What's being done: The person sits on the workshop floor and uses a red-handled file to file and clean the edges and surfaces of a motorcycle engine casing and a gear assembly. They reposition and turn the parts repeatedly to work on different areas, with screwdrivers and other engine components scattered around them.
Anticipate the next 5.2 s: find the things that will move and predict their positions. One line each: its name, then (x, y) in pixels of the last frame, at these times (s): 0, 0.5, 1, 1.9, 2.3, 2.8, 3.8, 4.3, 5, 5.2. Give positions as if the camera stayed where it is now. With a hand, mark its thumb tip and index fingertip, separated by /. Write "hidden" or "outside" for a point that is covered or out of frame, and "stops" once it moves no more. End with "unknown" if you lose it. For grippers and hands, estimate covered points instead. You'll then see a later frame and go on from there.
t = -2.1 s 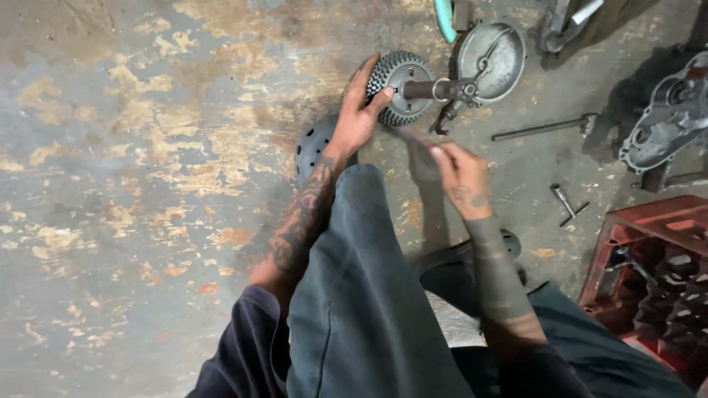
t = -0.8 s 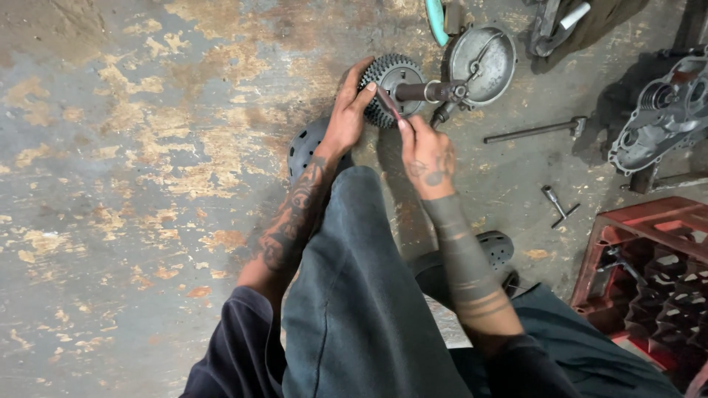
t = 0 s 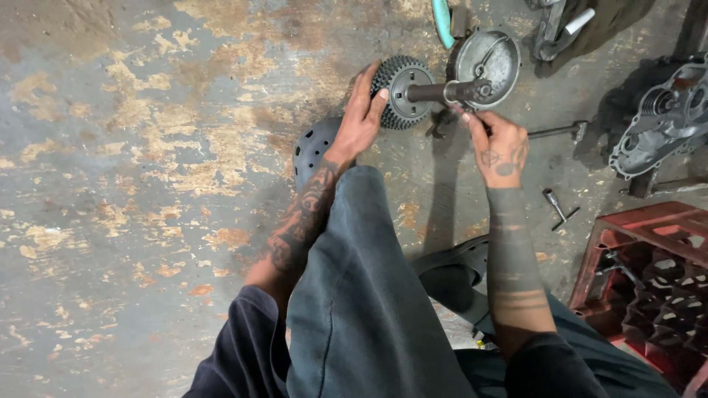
red-handled file: (462, 112) (429, 77) (411, 82) (405, 123) (452, 114) (419, 75) (446, 119) (419, 79) (428, 129) (432, 126)
right hand: (470, 117)/(473, 115) (433, 79)/(441, 73) (415, 81)/(421, 75) (416, 136)/(416, 132) (461, 122)/(461, 118) (423, 74)/(434, 71) (458, 128)/(460, 125) (421, 81)/(429, 76) (437, 142)/(438, 138) (443, 137)/(444, 133)

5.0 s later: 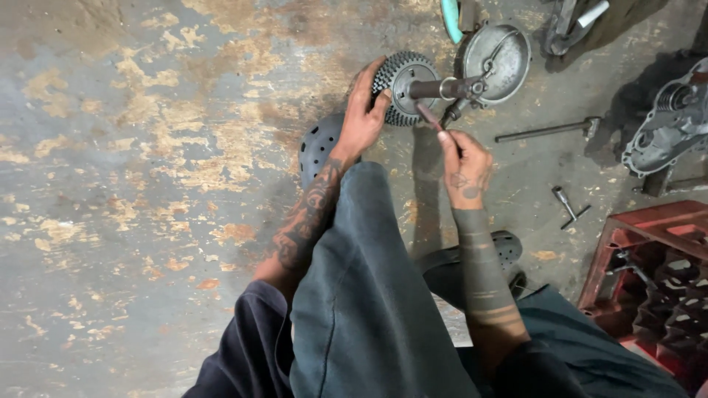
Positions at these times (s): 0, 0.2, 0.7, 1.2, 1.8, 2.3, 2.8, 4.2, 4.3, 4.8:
red-handled file: (435, 124) (438, 120) (410, 119) (458, 111) (452, 111) (442, 132) (426, 136) (440, 128) (422, 136) (415, 133)
right hand: (443, 137)/(445, 133) (449, 132)/(450, 127) (418, 132)/(422, 130) (463, 115)/(464, 116) (457, 121)/(456, 124) (447, 144)/(442, 144) (431, 147)/(429, 153) (444, 142)/(442, 144) (426, 148)/(428, 148) (423, 147)/(425, 144)

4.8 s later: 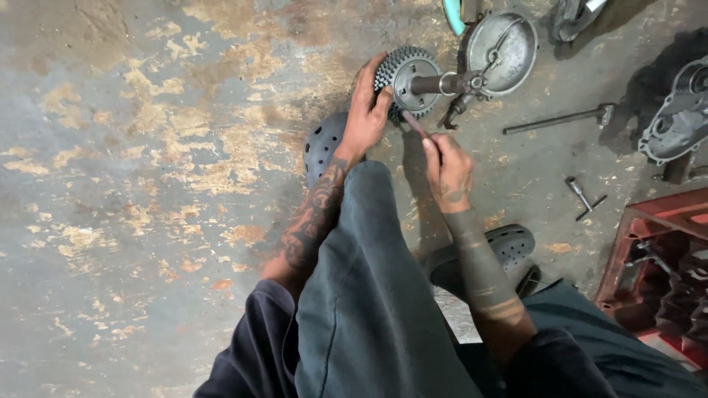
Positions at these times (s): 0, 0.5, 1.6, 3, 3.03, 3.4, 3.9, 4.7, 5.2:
red-handled file: (419, 129) (419, 125) (458, 109) (432, 117) (430, 120) (451, 108) (414, 106) (426, 75) (424, 80)
right hand: (427, 144)/(430, 141) (429, 137)/(429, 135) (464, 121)/(464, 122) (443, 125)/(449, 123) (445, 124)/(451, 122) (460, 115)/(464, 112) (424, 121)/(431, 116) (430, 75)/(440, 70) (428, 78)/(437, 69)

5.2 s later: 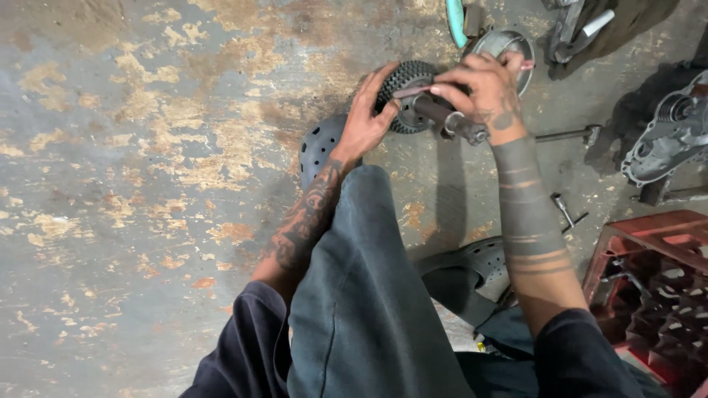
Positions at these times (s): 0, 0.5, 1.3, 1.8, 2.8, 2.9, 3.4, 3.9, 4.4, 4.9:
gear cluster on steel shaft: (420, 103) (417, 98) (418, 95) (415, 96) (403, 74) (387, 74) (415, 125) (434, 143) (453, 158) (513, 157)
red-handled file: (426, 90) (452, 125) (407, 130) (444, 129) (449, 137) (448, 139) (440, 159) (474, 163) (503, 161) (557, 159)
left hand: (397, 103)/(397, 64) (391, 99)/(391, 60) (393, 98)/(388, 62) (389, 100)/(386, 63) (408, 44)/(402, 64) (371, 34)/(368, 62) (355, 67)/(357, 105) (403, 84)/(395, 93) (410, 128)/(409, 142) (468, 109)/(451, 131)
right hand: (430, 88)/(439, 79) (451, 128)/(455, 135) (411, 145)/(412, 141) (439, 142)/(440, 144) (451, 154)/(448, 154) (450, 155)/(447, 155) (464, 147)/(449, 129) (447, 156)/(447, 166) (473, 163)/(477, 173) (535, 162)/(536, 170)

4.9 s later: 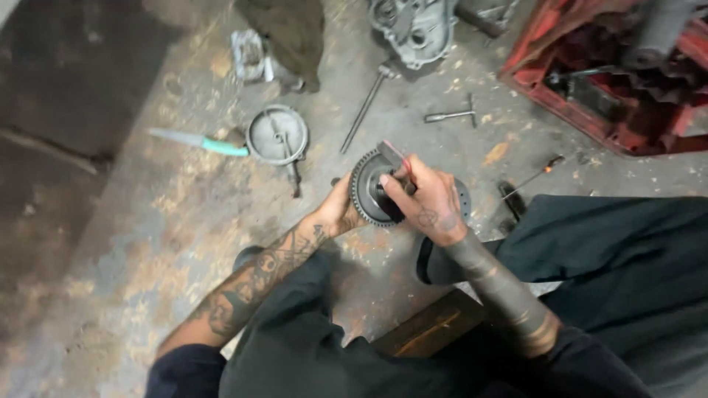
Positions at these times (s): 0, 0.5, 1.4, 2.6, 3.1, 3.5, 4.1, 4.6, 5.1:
gear cluster on steel shaft: (376, 189) (413, 127) (509, 156) (496, 163) (533, 110) stops
red-handled file: (400, 161) (457, 95) (542, 139) (528, 155) (540, 117) (491, 7) (457, 25) (471, 45) (426, 186)
aluminium engine casing: (415, 28) (415, 28) (415, 28) (415, 28) (415, 28) (415, 28) outside (408, 7) (369, 129)
left hand: (358, 169)/(375, 182) (347, 106)/(348, 123) (449, 158)/(453, 170) (405, 124)/(407, 137) (368, 47)/(362, 53) outside outside (366, 6)/outside (331, 170)/(314, 159)
right hand: (385, 181)/(398, 179) (435, 126)/(439, 123) (516, 143)/(519, 151) (504, 160)/(512, 157) (520, 120)/(530, 111) (471, 14)/(484, 9) (441, 38)/(443, 27) (447, 66)/(456, 56) (417, 197)/(424, 199)

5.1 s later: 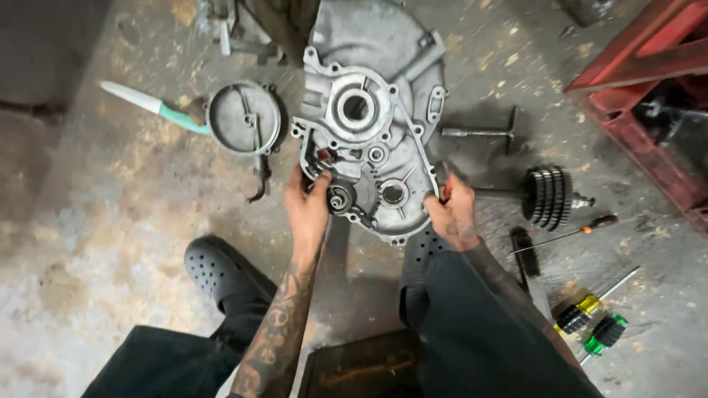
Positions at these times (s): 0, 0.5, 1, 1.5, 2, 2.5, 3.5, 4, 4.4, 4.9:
red-handled file: (442, 181) (427, 191) (430, 205) (338, 200) (346, 192) (342, 196) (492, 165) (527, 59) (562, 130) (435, 88)
aluminium engine casing: (371, 122) (359, 160) (350, 190) (346, 184) (351, 168) (357, 168) (357, 168) (357, 168) (357, 168) (359, 146)
small dark metal part: hidden hidden hidden hidden hidden (317, 204) (439, 173) hidden hidden hidden
left hand: (328, 174)/(314, 158) (321, 199)/(308, 186) (322, 216)/(302, 197) (315, 218)/(289, 202) (329, 217)/(289, 197) (339, 220)/(314, 194) (436, 203)/(426, 177) (422, 195)/(419, 169) (397, 203)/(386, 179) (303, 106)/(306, 107)
right hand: (431, 194)/(437, 197) (422, 220)/(433, 220) (408, 220)/(429, 201) (343, 209)/(352, 203) (349, 202)/(356, 197) (345, 207)/(350, 196) (449, 173)/(455, 157) (512, 67)/(519, 61) (528, 65)/(542, 49) (421, 102)/(421, 102)

